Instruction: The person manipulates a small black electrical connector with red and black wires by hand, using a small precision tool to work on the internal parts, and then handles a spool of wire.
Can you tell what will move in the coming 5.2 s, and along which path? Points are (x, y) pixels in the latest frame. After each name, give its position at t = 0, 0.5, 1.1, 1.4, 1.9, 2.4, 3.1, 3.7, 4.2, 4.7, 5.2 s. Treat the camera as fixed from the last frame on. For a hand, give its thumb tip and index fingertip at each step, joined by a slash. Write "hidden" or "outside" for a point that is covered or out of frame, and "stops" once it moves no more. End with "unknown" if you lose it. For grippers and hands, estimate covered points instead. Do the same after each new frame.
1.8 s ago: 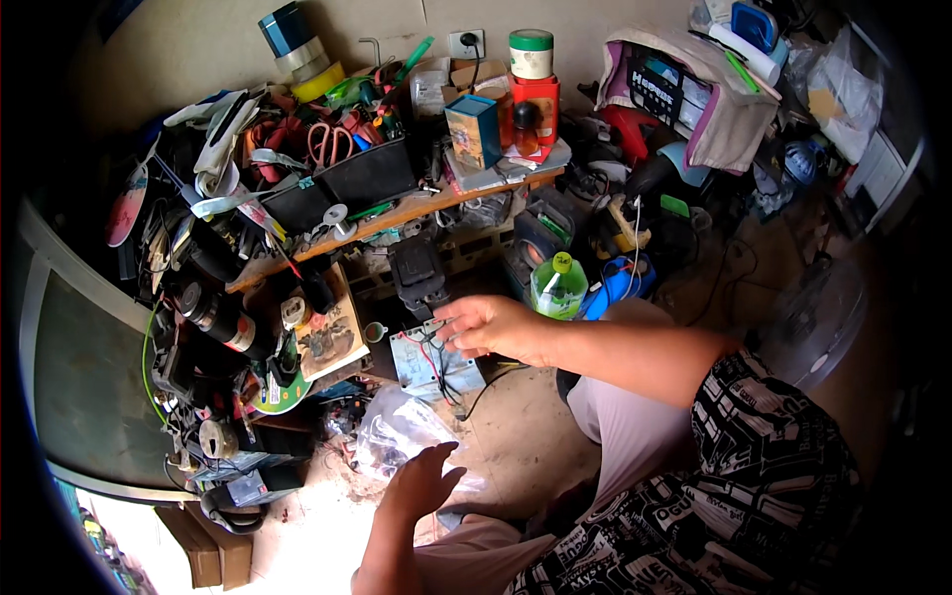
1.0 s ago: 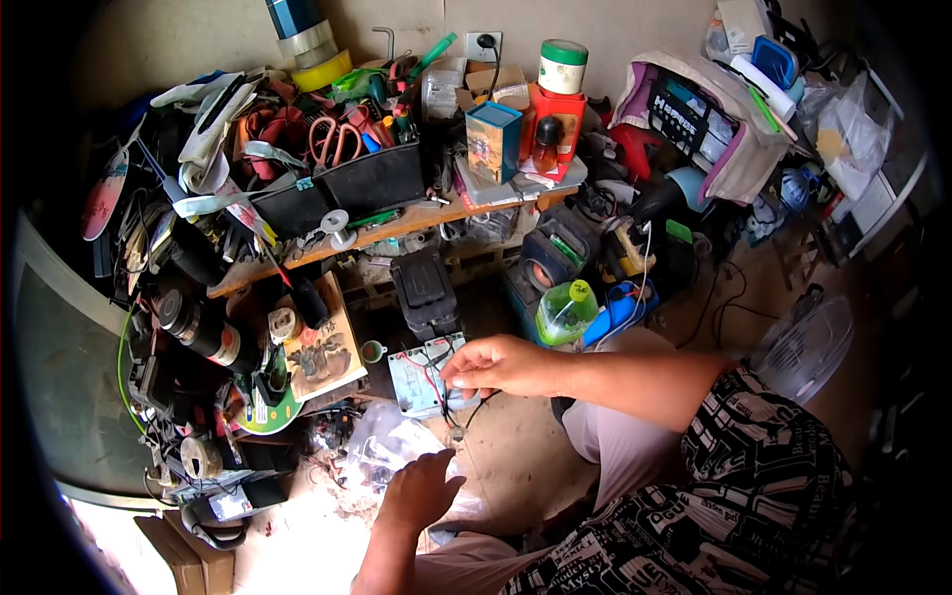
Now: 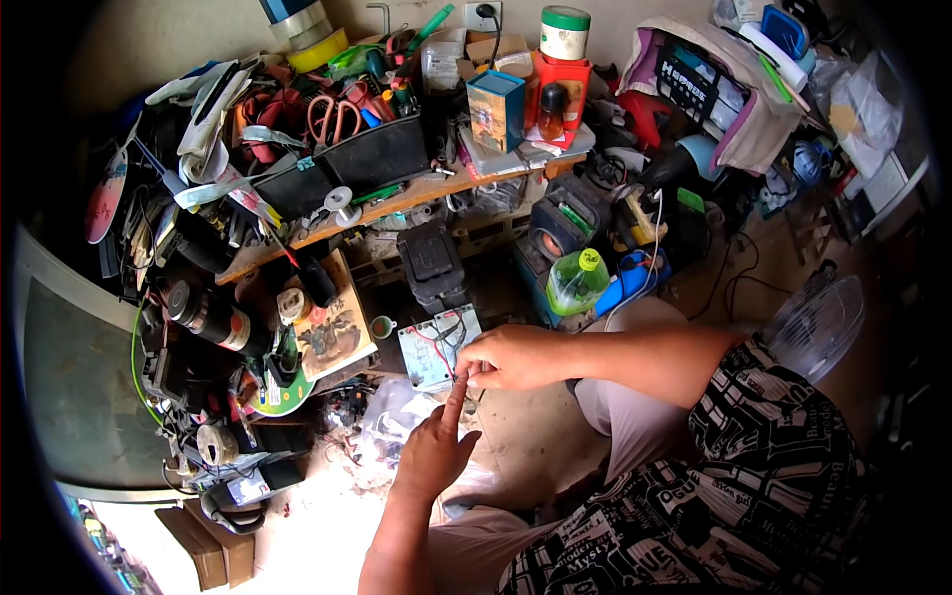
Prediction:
small metal nail clipper: hidden hidden hidden hidden hidden hidden hidden hidden (391, 387) (401, 425) (412, 402)
left hand: (477, 437)/(460, 376) (477, 440)/(459, 375) (479, 442)/(470, 387) (479, 445)/(469, 391) (476, 453)/(471, 411) (464, 437)/(467, 417) (472, 451)/(463, 426) (475, 467)/(461, 443) (398, 408)/(374, 381) (438, 430)/(457, 418) (444, 411)/(467, 410)
right hand: (475, 383)/(467, 373) (477, 385)/(471, 375) (490, 402)/(477, 387) (495, 404)/(483, 387) (508, 402)/(494, 393) (478, 373)/(472, 364) (409, 198)/(412, 194) (417, 190)/(415, 188) (412, 374)/(397, 358) (420, 446)/(414, 419) (439, 412)/(435, 398)

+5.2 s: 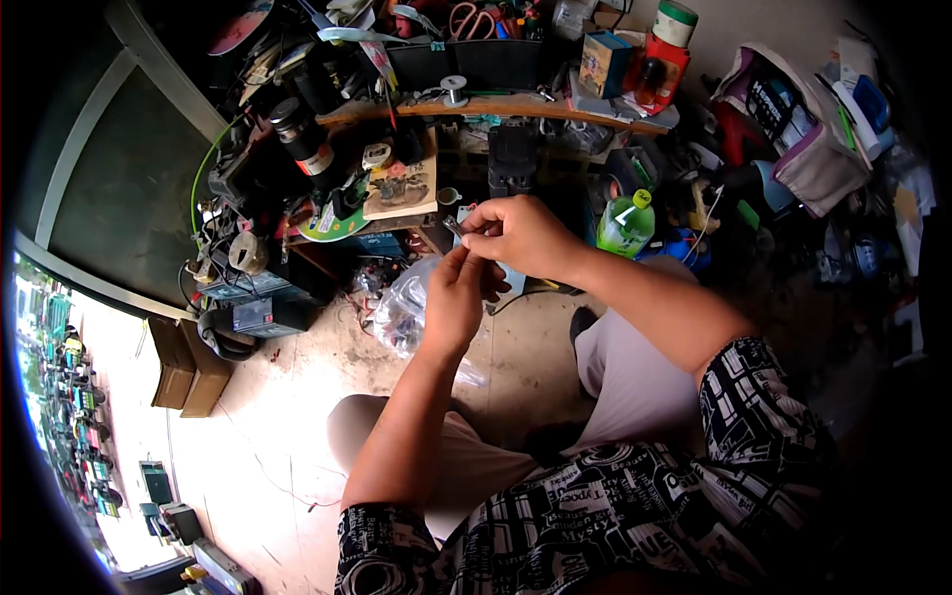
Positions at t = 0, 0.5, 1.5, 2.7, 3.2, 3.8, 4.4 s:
small metal nail clipper: (454, 229) (475, 238) (471, 260) (468, 253) (468, 258) (480, 263) (484, 258)
left hand: (477, 246)/(495, 259) (479, 258)/(492, 272) (475, 273)/(484, 284) (447, 254)/(456, 240) (451, 256)/(459, 240) (449, 254)/(462, 256) (453, 254)/(466, 258)
right hand: (473, 244)/(474, 236) (491, 244)/(489, 235) (476, 256)/(477, 246) (487, 244)/(477, 241) (484, 251)/(478, 284) (497, 272)/(501, 282) (503, 262)/(504, 276)

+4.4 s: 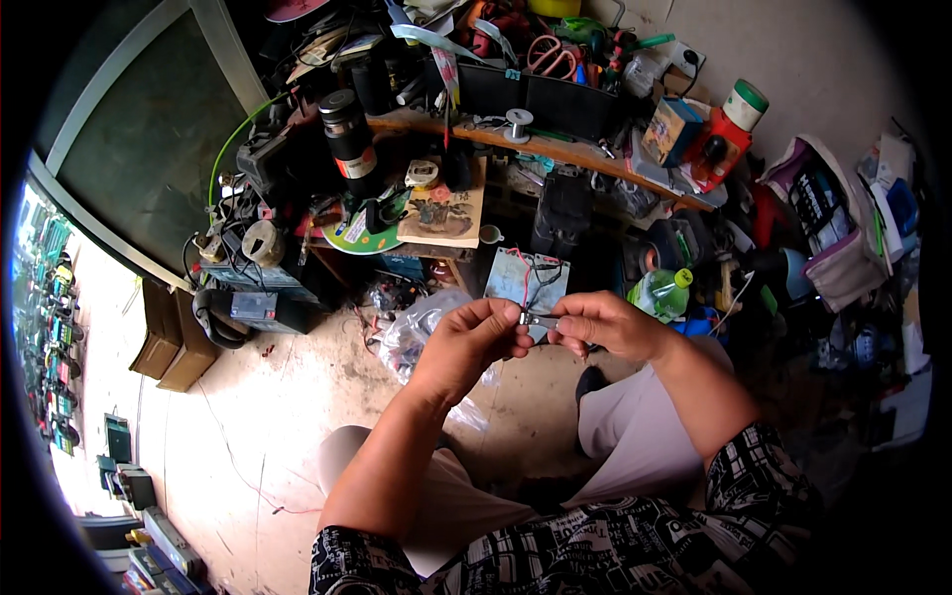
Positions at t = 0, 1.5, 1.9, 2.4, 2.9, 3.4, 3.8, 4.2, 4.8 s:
small metal nail clipper: (538, 318) (535, 310) (532, 314) (546, 295) (588, 301) (589, 299) (592, 300) (589, 302) (576, 289)
left hand: (510, 308)/(519, 314) (506, 303)/(516, 308) (505, 309)/(514, 312) (508, 285)/(514, 287) (553, 285)/(560, 289) (549, 285)/(556, 287) (550, 285)/(561, 288) (552, 283)/(560, 286) (542, 271)/(548, 276)
right hand: (560, 327)/(554, 340) (556, 320)/(548, 328) (553, 321)/(549, 335) (554, 294)/(549, 317) (598, 296)/(593, 322) (599, 295)/(592, 321) (601, 296)/(593, 320) (602, 299)/(594, 321) (591, 288)/(586, 307)

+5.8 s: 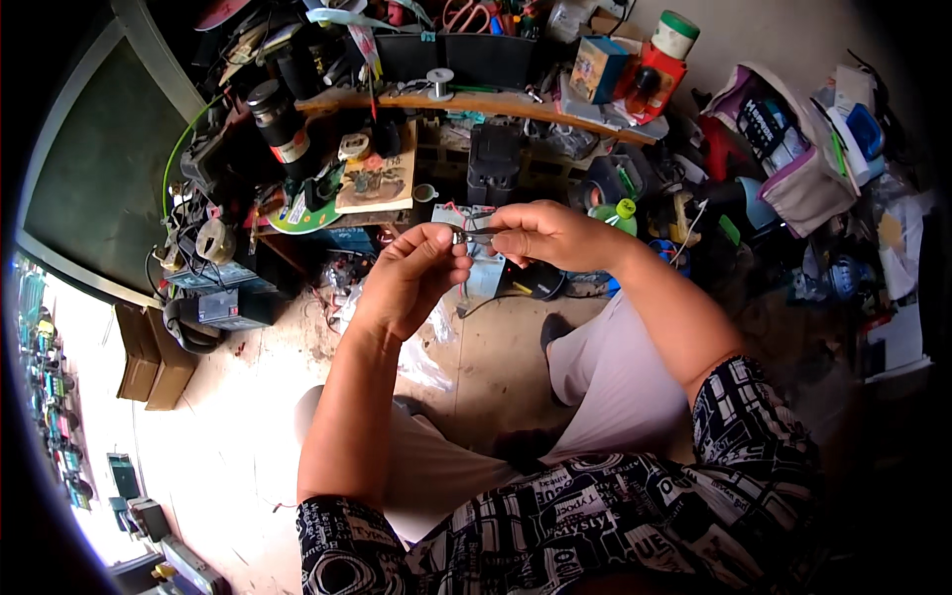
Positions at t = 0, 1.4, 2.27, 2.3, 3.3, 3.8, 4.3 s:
small metal nail clipper: (474, 237) (486, 244) (498, 253) (497, 254) (495, 257) (499, 264) (500, 272)
left hand: (439, 231)/(448, 233) (453, 239)/(463, 240) (466, 253)/(474, 254) (466, 253)/(475, 254) (467, 257)/(474, 260) (470, 266)/(477, 265) (473, 278)/(478, 275)
right hand: (495, 243)/(496, 253) (506, 251)/(509, 259) (516, 262)/(518, 267) (516, 263)/(518, 267) (513, 260)/(520, 268) (517, 262)/(522, 278) (516, 270)/(519, 281)

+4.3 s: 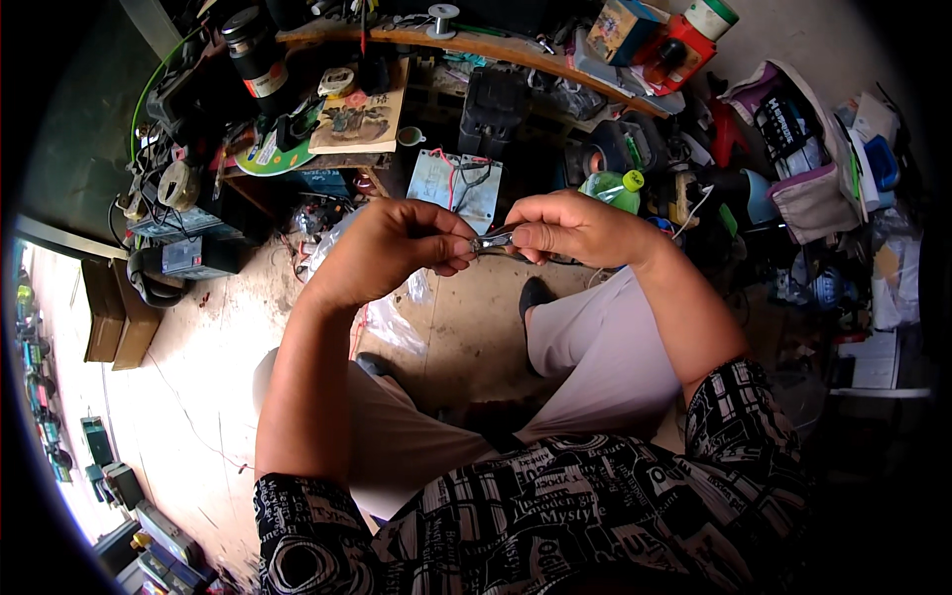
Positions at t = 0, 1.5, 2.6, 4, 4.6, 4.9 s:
small metal nail clipper: (494, 239) (495, 247) (493, 256) (468, 236) (453, 229) (455, 241)
left hand: (462, 244)/(467, 240) (464, 256)/(468, 252) (463, 273)/(468, 261) (442, 246)/(444, 245) (420, 234)/(424, 231) (425, 245)/(429, 243)
right hand: (515, 240)/(514, 252) (514, 248)/(522, 264) (508, 254)/(517, 271) (489, 234)/(491, 253) (479, 223)/(479, 252) (477, 238)/(479, 260)

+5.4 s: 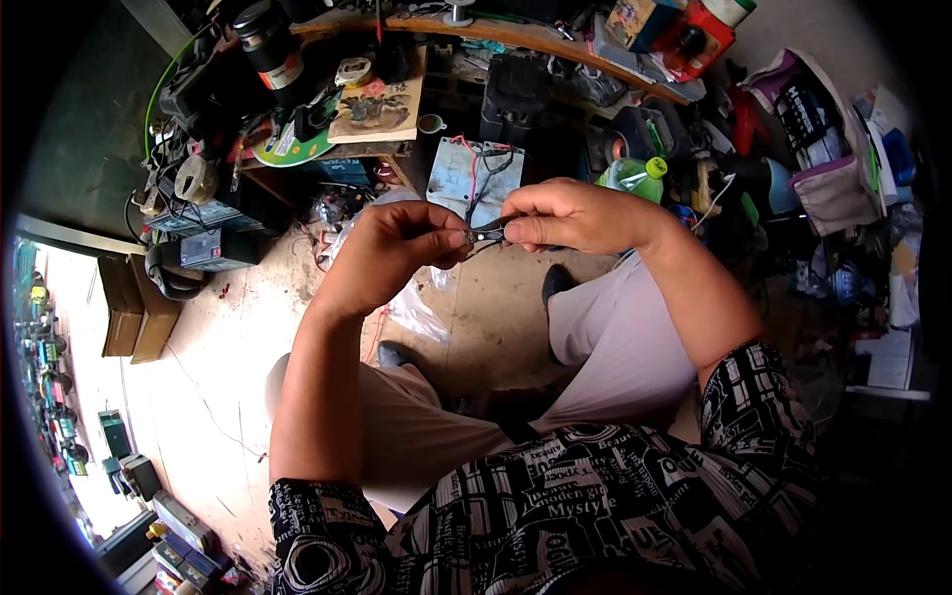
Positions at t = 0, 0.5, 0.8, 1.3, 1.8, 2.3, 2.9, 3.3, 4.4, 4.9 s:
small metal nail clipper: (488, 232) (488, 226) (484, 227) (481, 224) (479, 212) (479, 208) (481, 210) (478, 209) stops
left hand: (462, 237)/(463, 239) (461, 230)/(467, 235) (459, 231)/(460, 234) (454, 229)/(456, 232) (444, 209)/(453, 209) (446, 203)/(454, 206) (448, 205)/(455, 208) (446, 205)/(453, 207) (444, 194)/(453, 197) unknown
right hand: (507, 235)/(510, 245) (507, 227)/(518, 242) (502, 228)/(517, 240) (501, 226)/(509, 238) (501, 216)/(505, 236) stops

